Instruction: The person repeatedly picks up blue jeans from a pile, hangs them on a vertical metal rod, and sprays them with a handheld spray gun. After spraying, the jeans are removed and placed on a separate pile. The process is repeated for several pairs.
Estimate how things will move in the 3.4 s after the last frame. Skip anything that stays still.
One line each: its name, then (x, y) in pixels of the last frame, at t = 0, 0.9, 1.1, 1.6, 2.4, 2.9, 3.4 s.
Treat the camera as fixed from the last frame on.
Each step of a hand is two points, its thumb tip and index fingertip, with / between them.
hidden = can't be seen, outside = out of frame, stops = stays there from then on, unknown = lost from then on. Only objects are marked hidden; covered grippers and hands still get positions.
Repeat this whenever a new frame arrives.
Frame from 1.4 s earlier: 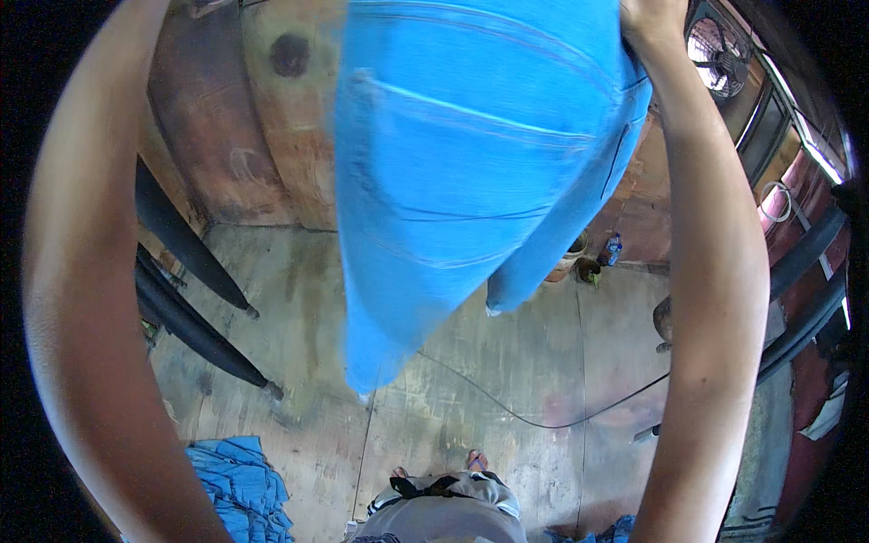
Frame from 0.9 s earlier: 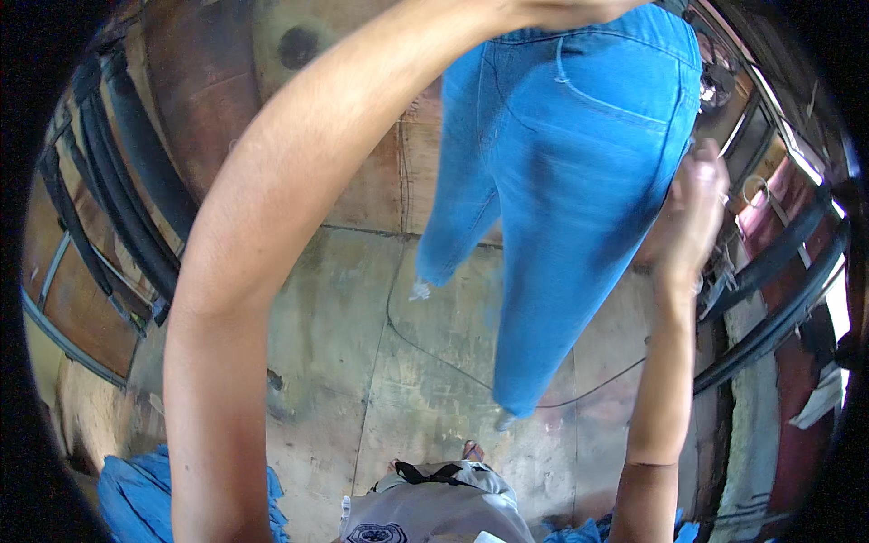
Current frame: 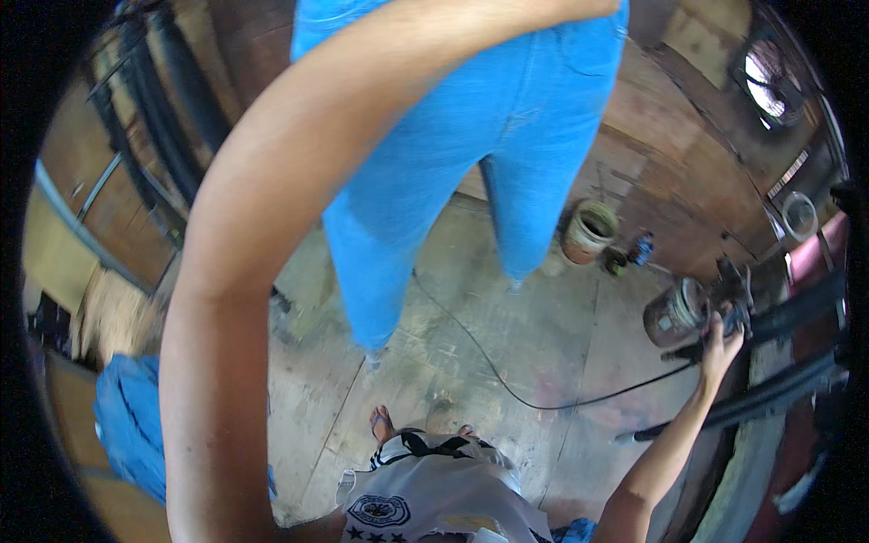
blue jeans on hanging leg form: (468, 136) (450, 140) (444, 121) stops
metal spray gun with hose: (690, 311) (586, 422) (518, 426) (417, 410) (378, 392) (364, 407) (347, 404)
left hand: outside (600, 49)/(614, 2) (500, 332)/(514, 316) (392, 379)/(430, 394) (357, 372)/(393, 376) (333, 383)/(366, 382) (313, 385)/(341, 378)
right hand: (716, 314)/(722, 303) (631, 407)/(614, 398) (540, 432)/(564, 397) (404, 464)/(437, 418) outside/(421, 535) (460, 505)/(462, 501) (427, 510)/(418, 482)

